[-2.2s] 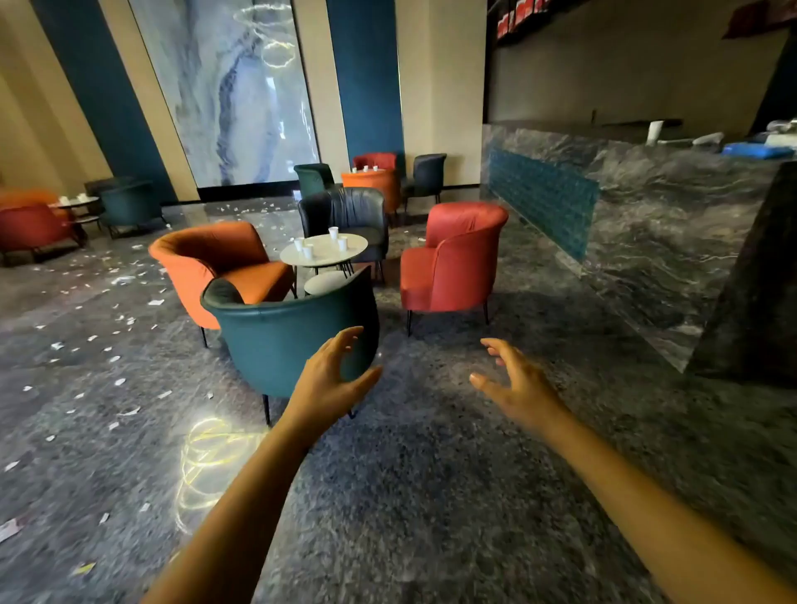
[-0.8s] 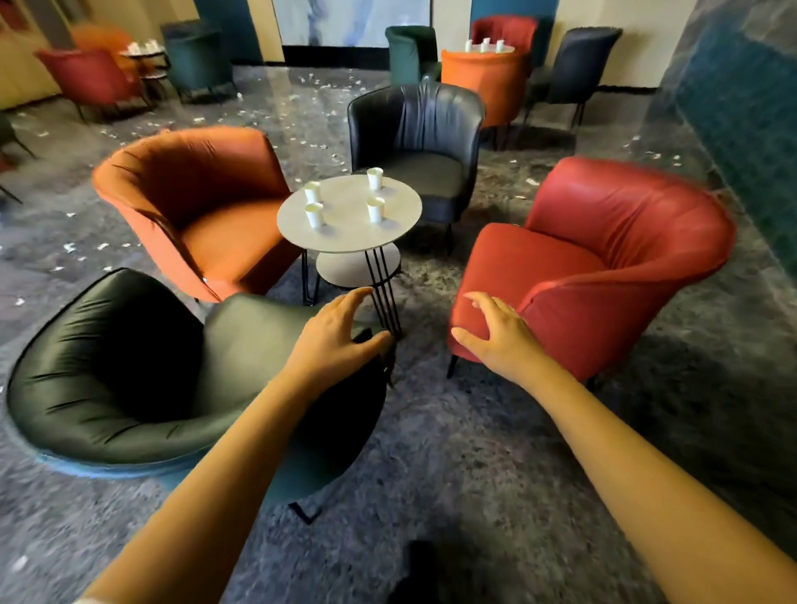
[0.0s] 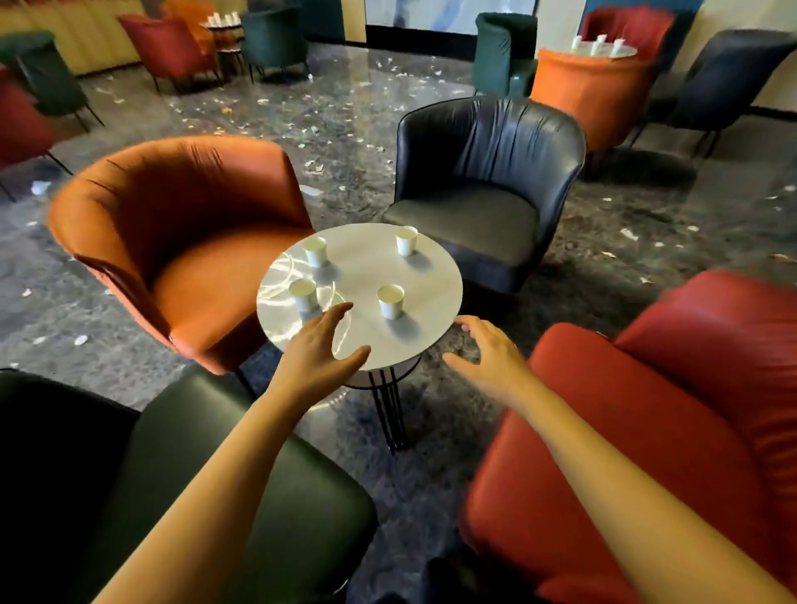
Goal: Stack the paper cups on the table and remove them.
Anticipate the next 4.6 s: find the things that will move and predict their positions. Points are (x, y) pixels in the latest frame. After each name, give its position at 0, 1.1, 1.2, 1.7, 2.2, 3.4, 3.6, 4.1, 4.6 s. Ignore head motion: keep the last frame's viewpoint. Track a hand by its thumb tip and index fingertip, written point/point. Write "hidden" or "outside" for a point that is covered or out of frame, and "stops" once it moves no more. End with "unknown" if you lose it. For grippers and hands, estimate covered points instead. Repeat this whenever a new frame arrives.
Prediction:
white paper cup: (304, 295) (306, 285) (309, 290) (352, 254) (345, 270) (320, 237) (322, 234) (338, 219) (421, 205)
white paper cup: (391, 301) (390, 301) (386, 297) (373, 270) (357, 264) hidden hidden hidden hidden
white paper cup: (316, 252) (316, 252) (316, 252) (316, 252) (316, 252) (335, 254) hidden hidden hidden
white paper cup: (406, 240) (406, 240) (406, 240) (406, 240) (406, 240) (406, 240) (406, 240) (395, 242) (432, 229)
left hand: (369, 346)/(351, 302) (320, 285)/(299, 268) (320, 290)/(302, 275) (360, 246)/(346, 243) (358, 264)/(338, 256) (331, 236)/(314, 230) (335, 235)/(318, 227) (352, 220)/(338, 214) (433, 209)/(421, 196)
right hand: (443, 353)/(453, 318) (381, 310)/(383, 284) (378, 306)/(380, 281) (366, 283)/(362, 253) (348, 273)/(344, 244) (324, 253)/(335, 240) (371, 243)/(391, 230) (386, 252)/(401, 236) (413, 230)/(431, 211)

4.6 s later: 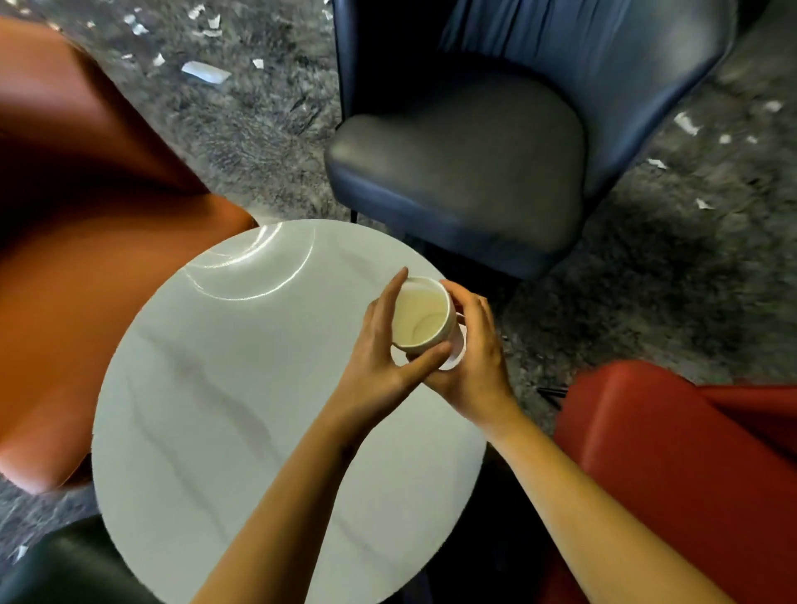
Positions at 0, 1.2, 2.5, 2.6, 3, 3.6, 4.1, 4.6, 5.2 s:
white paper cup: (420, 314) outside outside outside outside outside outside outside outside
left hand: (457, 341)/(415, 269) outside outside outside outside outside outside outside outside
right hand: (399, 354)/(439, 285) outside outside outside outside outside outside outside outside

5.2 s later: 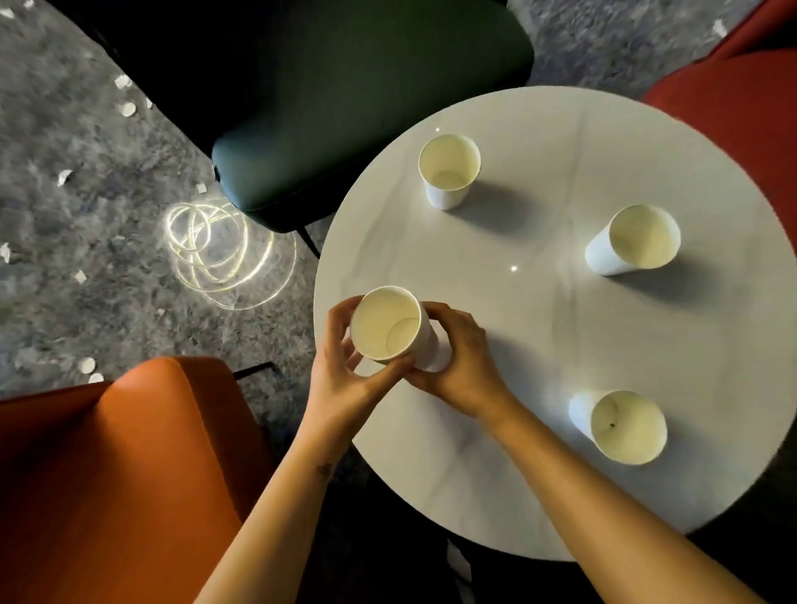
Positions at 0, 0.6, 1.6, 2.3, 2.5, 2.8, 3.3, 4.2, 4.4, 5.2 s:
white paper cup: (387, 324) (358, 142) (546, 141) (622, 240) (620, 267) (624, 315) (641, 357) outside outside outside
white paper cup: (620, 426) (620, 426) (620, 426) (620, 426) (620, 426) (612, 410) (641, 407) hidden hidden hidden
left hand: (422, 359)/(377, 301) (379, 164)/(351, 137) (570, 166)/(534, 136) (652, 283)/(610, 225) (654, 310)/(603, 250) (658, 360)/(611, 295) (667, 413)/(622, 316) outside outside outside
right hand: (394, 368)/(413, 311) (431, 202)/(475, 165) (594, 252)/(673, 216) (595, 341)/(674, 284) (587, 431)/(653, 360) (592, 437)/(626, 385) (573, 393)/(617, 342) outside outside outside

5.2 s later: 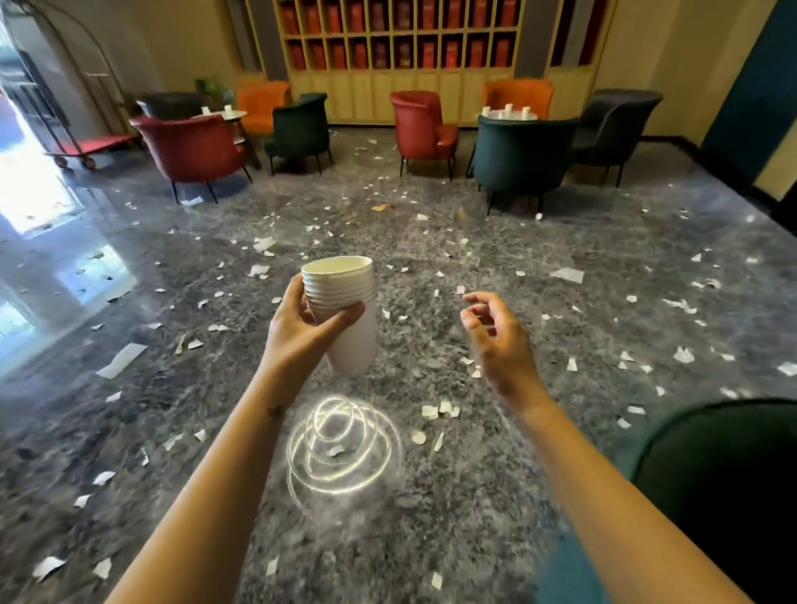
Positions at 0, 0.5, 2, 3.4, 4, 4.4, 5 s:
white paper cup: (339, 284) (377, 173) (427, 69) (469, 65) (481, 86) (486, 97) (495, 98)
left hand: (358, 307)/(333, 271) (388, 175)/(376, 164) (430, 70)/(426, 70) (470, 68)/(469, 64) (483, 86)/(480, 87) (488, 97)/(486, 97) (496, 101)/(495, 97)
right hand: (461, 309)/(458, 298) (447, 183)/(447, 181) (449, 83)/(450, 82) (481, 80)/(484, 79) (484, 108)/(491, 108) (484, 105)/(489, 106) (503, 108)/(512, 109)

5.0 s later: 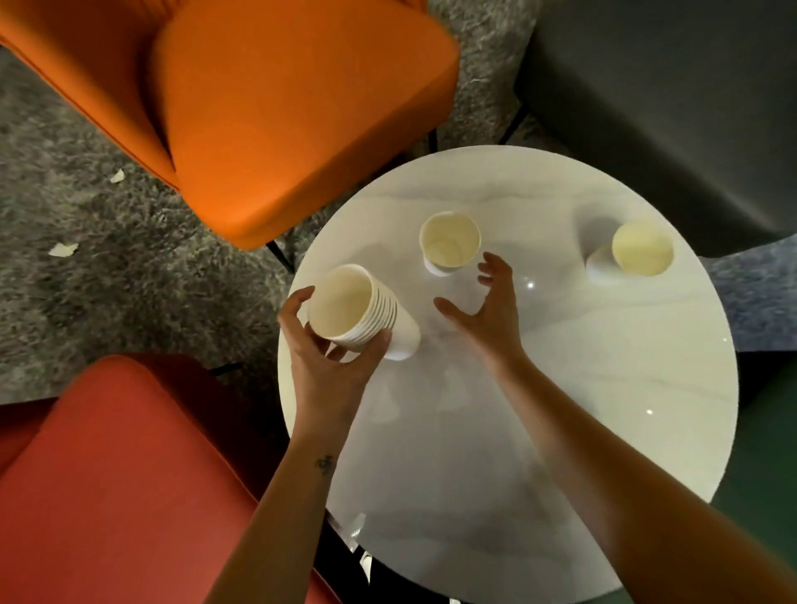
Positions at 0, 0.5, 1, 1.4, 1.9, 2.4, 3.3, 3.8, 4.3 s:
white paper cup: (345, 305) (367, 233) (494, 254) (542, 241) (581, 291) (551, 395) hidden hidden hidden
white paper cup: (448, 243) (447, 295) hidden hidden hidden hidden hidden hidden hidden
white paper cup: (633, 252) (633, 252) (633, 252) (610, 261) (622, 329) hidden hidden hidden hidden
white paper cup: (600, 487) (600, 487) (600, 487) (600, 487) (600, 487) (599, 485) outside hidden hidden
left hand: (387, 337)/(321, 292) (428, 272)/(348, 228) (535, 296)/(467, 236) (595, 274)/(514, 227) (624, 334)/(556, 274) (603, 437)/(525, 379) unknown
right hand: (433, 300)/(482, 256) (427, 311)/(458, 262) (559, 293)/(605, 234) (591, 287)/(621, 229) (575, 352)/(597, 267) (588, 551)/(595, 442) outside unknown

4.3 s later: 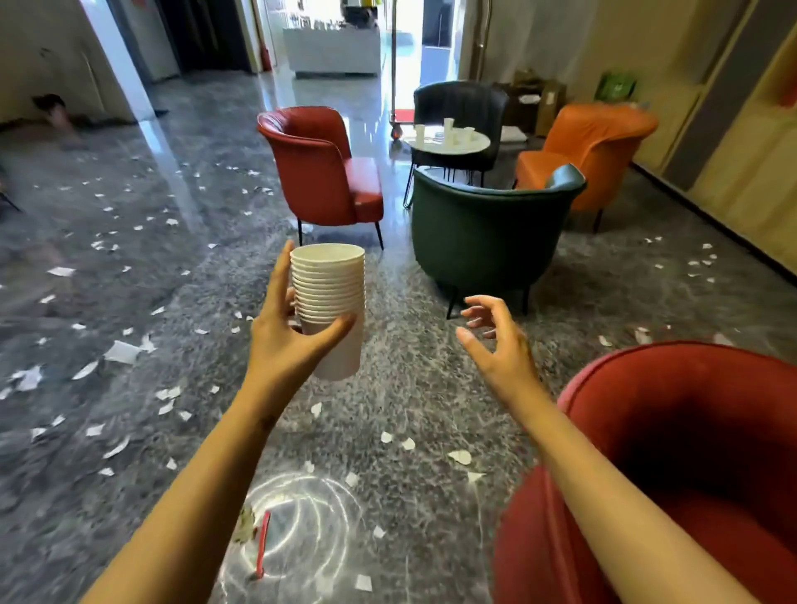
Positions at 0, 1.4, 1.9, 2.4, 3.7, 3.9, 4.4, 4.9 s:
white paper cup: (327, 266) (353, 73) (395, 73) (410, 70) (428, 110) (435, 108) (448, 115) (449, 110)
left hand: (346, 310)/(287, 232) (361, 86)/(346, 64) (400, 86)/(391, 69) (414, 77)/(407, 67) (430, 114)/(427, 110) (437, 112)/(435, 109) (449, 117)/(447, 118) (450, 114)/(449, 112)
right hand: (448, 325)/(456, 300) (386, 101)/(390, 95) (422, 99)/(425, 93) (429, 96)/(434, 92) (429, 123)/(438, 122) (443, 134)/(454, 131) (444, 132)/(453, 131) (455, 137)/(467, 140)

